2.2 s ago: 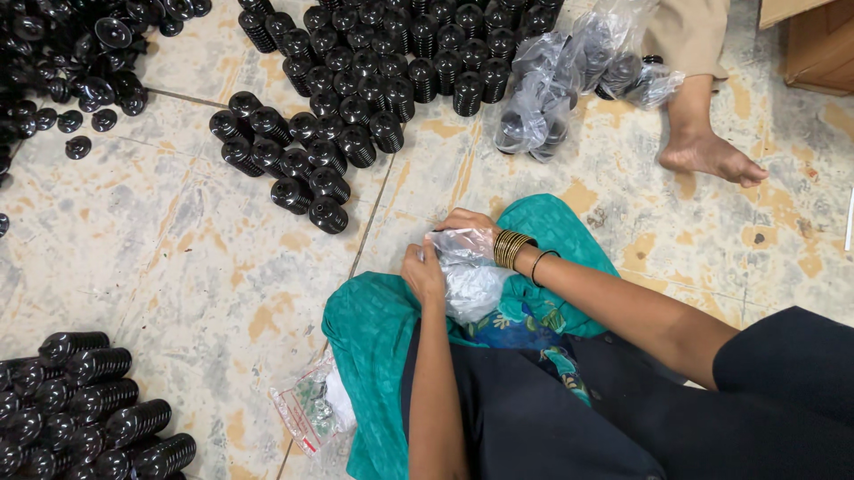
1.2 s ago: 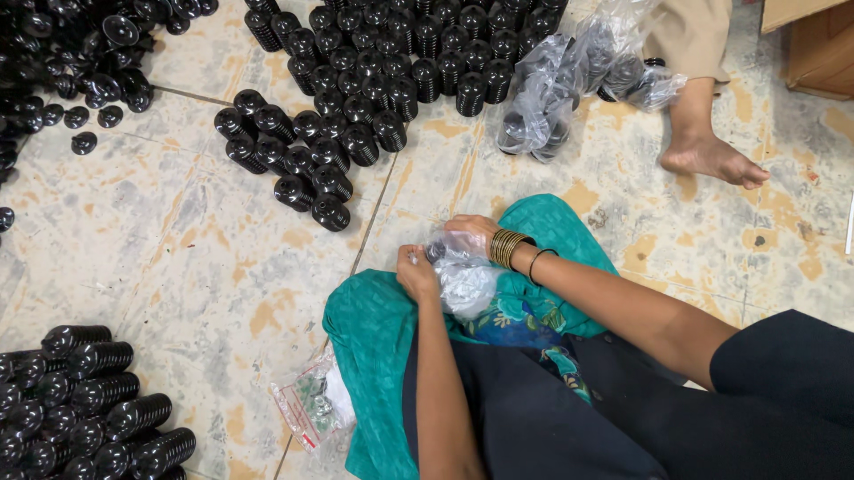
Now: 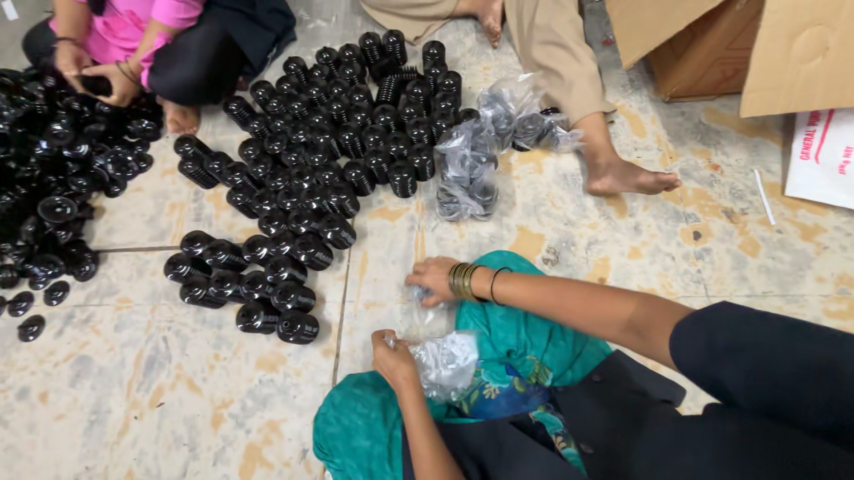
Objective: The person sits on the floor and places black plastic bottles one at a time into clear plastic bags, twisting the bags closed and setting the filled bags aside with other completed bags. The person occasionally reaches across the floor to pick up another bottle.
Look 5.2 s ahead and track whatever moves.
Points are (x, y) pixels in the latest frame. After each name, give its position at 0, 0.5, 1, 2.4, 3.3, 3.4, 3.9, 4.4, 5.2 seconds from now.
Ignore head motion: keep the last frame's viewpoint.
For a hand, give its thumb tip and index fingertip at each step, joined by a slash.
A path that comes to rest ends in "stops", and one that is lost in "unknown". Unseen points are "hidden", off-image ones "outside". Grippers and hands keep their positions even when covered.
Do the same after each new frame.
black ribbed plastic bottle: (426, 296) (454, 181) (466, 203) stops
black ribbed plastic bottle: (403, 179) (403, 179) (396, 234) (416, 306) (410, 302) (410, 305) (417, 311) (424, 316) (418, 321)
clear plastic bag: (427, 308) (458, 178) (467, 202) stops
clear plastic bag: hidden hidden hidden (426, 368) (427, 319) (427, 320) (423, 320) (428, 315) (418, 326)
bunch of clear plastic bags: (444, 363) (441, 412) (438, 389) (455, 389) (463, 345) (463, 343) (460, 345) (446, 357) (443, 356)
left hand: (396, 340)/(390, 333) (404, 401)/(387, 375) (388, 361)/(390, 358) (399, 350)/(411, 361) (403, 318)/(395, 313) (405, 318)/(397, 312) (400, 315)/(399, 313) (397, 317)/(396, 315) (413, 327)/(394, 330)
right hand: (422, 305)/(405, 281) (431, 203)/(421, 179) (400, 245)/(392, 220) (427, 322)/(429, 330) (425, 289)/(406, 285) (423, 291)/(407, 289) (420, 297)/(404, 296) (421, 310)/(409, 305) (412, 328)/(397, 302)

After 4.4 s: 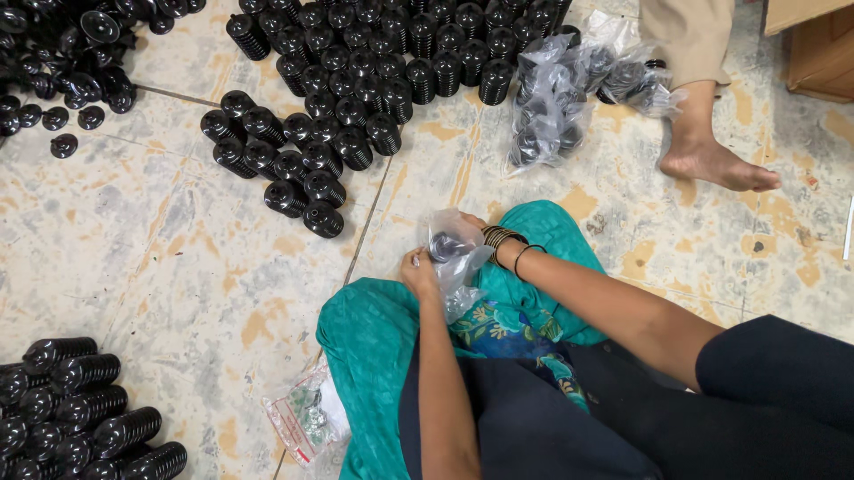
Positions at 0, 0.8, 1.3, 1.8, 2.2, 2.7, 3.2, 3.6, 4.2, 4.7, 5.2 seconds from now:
black ribbed plastic bottle: (448, 247) (442, 249) (540, 100) (539, 122) stops
black ribbed plastic bottle: (495, 81) (495, 81) (495, 81) (473, 101) (439, 225) (447, 226) (447, 226) (447, 226) (447, 226) (442, 224) (436, 228)
clear plastic bag: (454, 247) (441, 253) (544, 91) (539, 119) stops
clear plastic bag: hidden hidden hidden hidden hidden hidden hidden (450, 278) (479, 265) (457, 250) (449, 249)
bunch of clear plastic bags: (458, 292) (453, 290) (440, 332) (428, 331) (447, 304) (468, 305) (467, 308) (468, 320) (475, 314) (462, 302) (460, 277)
left hand: (420, 239)/(419, 238) (432, 254)/(413, 251) (419, 317)/(409, 289) (405, 309)/(404, 285) (416, 278)/(410, 276) (431, 261)/(433, 261) (422, 266)/(432, 277) (437, 262)/(443, 266) (454, 257)/(460, 258) (431, 243)/(428, 240) (422, 230)/(423, 240)
right hand: (446, 240)/(435, 232) (435, 255)/(427, 224) (504, 123)/(501, 99) (457, 117)/(459, 84) (432, 242)/(431, 227) (448, 253)/(451, 257) (479, 221)/(477, 238) (457, 257)/(456, 260) (484, 237)/(477, 232) (458, 217)/(434, 204) (451, 222)/(434, 214)

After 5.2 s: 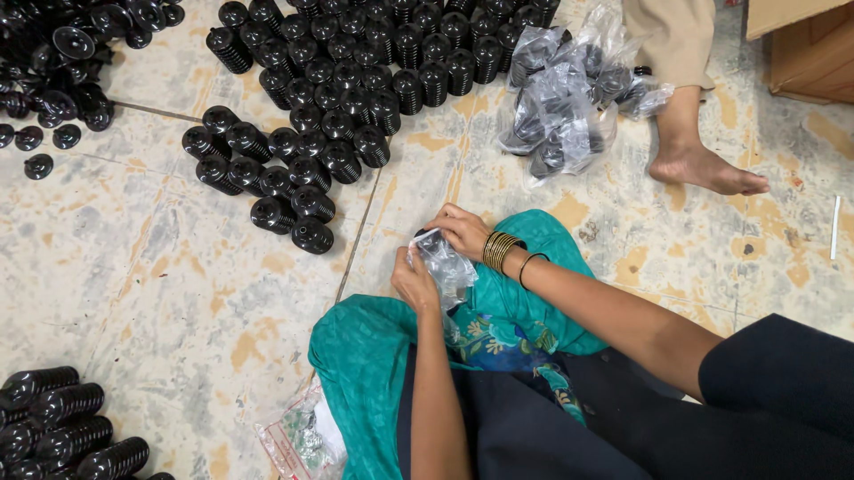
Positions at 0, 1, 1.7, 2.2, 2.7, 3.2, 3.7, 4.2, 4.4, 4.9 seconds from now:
black ribbed plastic bottle: (427, 241) (427, 250) (417, 248) (414, 248) (418, 253) (420, 260) (487, 108) (498, 122) stops
black ribbed plastic bottle: (371, 145) (371, 145) (371, 145) (371, 145) (371, 145) (371, 145) (371, 145) (369, 156) (404, 207) (435, 257)
clear plastic bag: (442, 260) (442, 259) (432, 251) (431, 260) (430, 262) (421, 266) (494, 104) (497, 124) stops
bunch of clear plastic bags: (454, 288) (452, 295) (453, 295) (450, 294) (447, 297) (445, 307) (435, 338) (439, 319) (439, 315) (456, 333)
left hand: (413, 242)/(415, 252) (432, 258)/(427, 256) (427, 253)/(420, 260) (399, 253)/(399, 257) (407, 262)/(398, 265) (415, 274)/(405, 257) (406, 322)/(400, 301) (399, 286)/(391, 284) (402, 283)/(392, 282) (423, 280)/(411, 279)
right hand: (442, 233)/(425, 225) (431, 237)/(423, 230) (427, 252)/(421, 235) (413, 235)/(412, 234) (434, 248)/(434, 240) (421, 270)/(400, 244) (457, 127)/(454, 93) (368, 171)/(357, 138) (403, 221)/(389, 192) (439, 279)/(430, 253)

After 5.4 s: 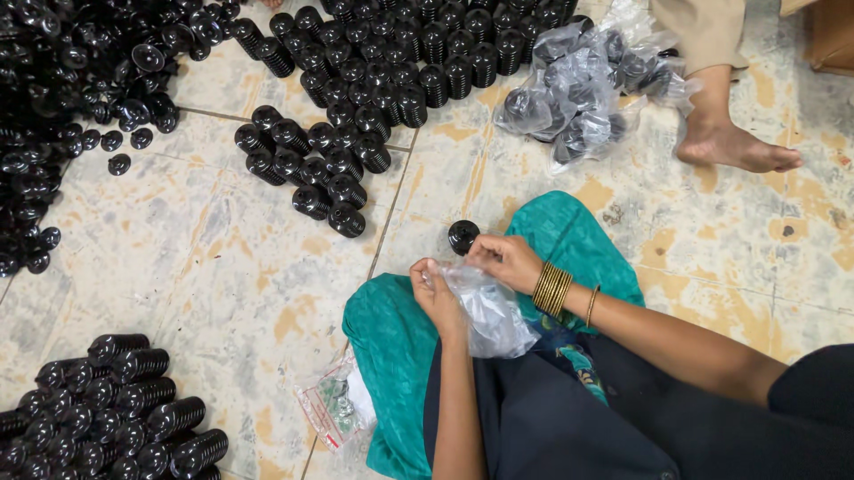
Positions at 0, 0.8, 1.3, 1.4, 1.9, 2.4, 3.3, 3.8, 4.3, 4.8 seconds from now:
clear plastic bag: (474, 293) (492, 279) (488, 272) (489, 271) (505, 251) (467, 240) (467, 231) (473, 228) (471, 238) (471, 230)
bunch of clear plastic bags: (499, 327) (516, 314) (513, 310) (516, 310) (508, 311) (490, 282) (487, 282) (485, 280) (489, 277) (494, 265)
left hand: (432, 262)/(436, 263) (462, 251)/(465, 250) (464, 240)/(464, 246) (465, 238)/(467, 250) (481, 245)/(489, 251) (444, 226)/(435, 226) (438, 221)/(443, 242) (438, 229)/(446, 235) (438, 228)/(442, 228) (438, 217)/(441, 219)
right hand: (475, 260)/(474, 259) (479, 253)/(476, 248) (483, 238)/(481, 235) (486, 235)/(485, 234) (498, 202)/(497, 210) (473, 213)/(454, 205) (469, 222)/(461, 216) (463, 237)/(451, 224) (464, 226)/(448, 216) (463, 228)/(450, 215)

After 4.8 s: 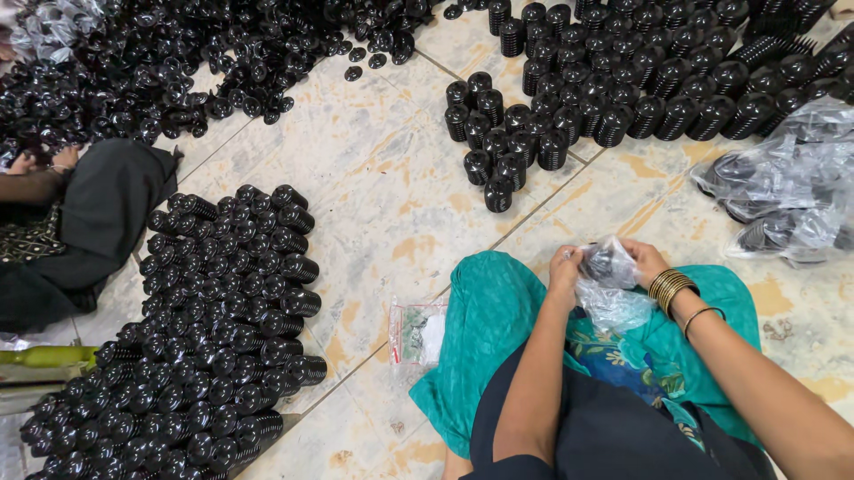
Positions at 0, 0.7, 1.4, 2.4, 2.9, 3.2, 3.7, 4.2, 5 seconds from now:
black ribbed plastic bottle: (600, 264) (605, 264) (592, 260) (615, 279) (610, 290) (605, 298) (621, 302) (610, 304) (683, 288)
clear plastic bag: (608, 264) (610, 263) (598, 250) (595, 309) (581, 312) (581, 315) (614, 313) (613, 309) (677, 288)
bunch of clear plastic bags: (615, 307) (613, 305) (597, 312) (589, 335) (598, 349) (583, 346) (615, 356) (618, 359) (588, 348)
left hand: (585, 235)/(587, 239) (581, 243)/(584, 246) (563, 252)/(564, 253) (568, 271)/(573, 271) (564, 273)/(569, 272) (565, 276)/(570, 277) (589, 276)/(590, 279) (585, 276)/(583, 280) (575, 280)/(576, 283)
right hand: (600, 259)/(593, 241) (604, 257)/(596, 246) (614, 255)/(604, 239) (609, 287)/(612, 260) (608, 308)/(607, 274) (599, 321)/(604, 283) (624, 303)/(621, 283) (643, 294)/(647, 298) (656, 295)/(675, 272)

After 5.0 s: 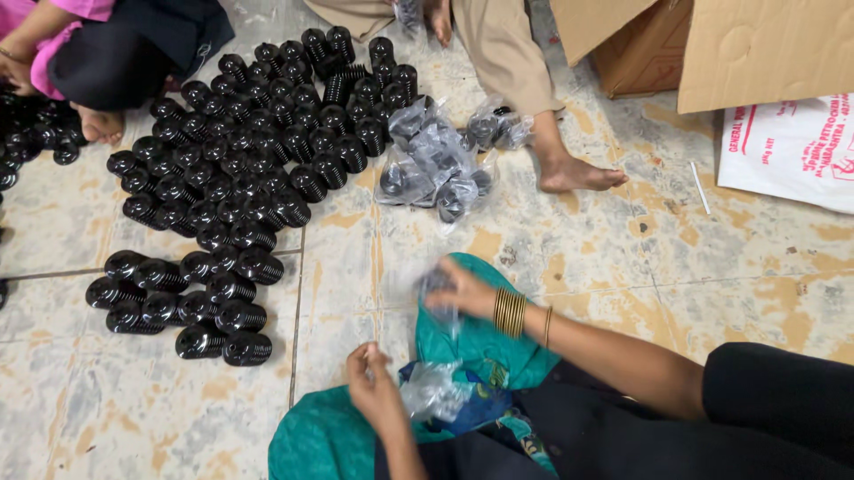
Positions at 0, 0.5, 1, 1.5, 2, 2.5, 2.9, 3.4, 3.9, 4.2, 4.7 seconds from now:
black ribbed plastic bottle: (438, 292) (499, 165) stops
black ribbed plastic bottle: (262, 267) (262, 267) (262, 267) (299, 285) (370, 314) (371, 313) (371, 313) (371, 313) (371, 313) (371, 313) (367, 307)
clear plastic bag: (435, 295) (496, 163) stops
clear plastic bag: hidden hidden hidden hidden hidden (410, 364) (419, 369) (418, 368) (433, 360) (427, 334) (396, 321)
bunch of clear plastic bags: (432, 391) (428, 433) (410, 407) (404, 418) (414, 386) (452, 403) (454, 397) (448, 387) (469, 403) (442, 394) (423, 374)
left hand: (374, 352)/(378, 351) (375, 406)/(367, 396) (366, 391)/(347, 380) (358, 404)/(340, 387) (375, 361)/(352, 351) (392, 356)/(385, 348) (380, 356)/(385, 363) (382, 352)/(384, 355) (395, 352)/(408, 353) (380, 337)/(386, 339) (363, 321)/(363, 322)
right hand: (432, 304)/(428, 272) (491, 185)/(490, 145) (327, 251)/(300, 233) (304, 299)/(284, 279) (389, 334)/(371, 311) (398, 335)/(382, 313) (408, 340)/(397, 335) (401, 346)/(399, 339) (410, 306)/(407, 314) (408, 301)/(391, 294) (377, 288)/(362, 288)

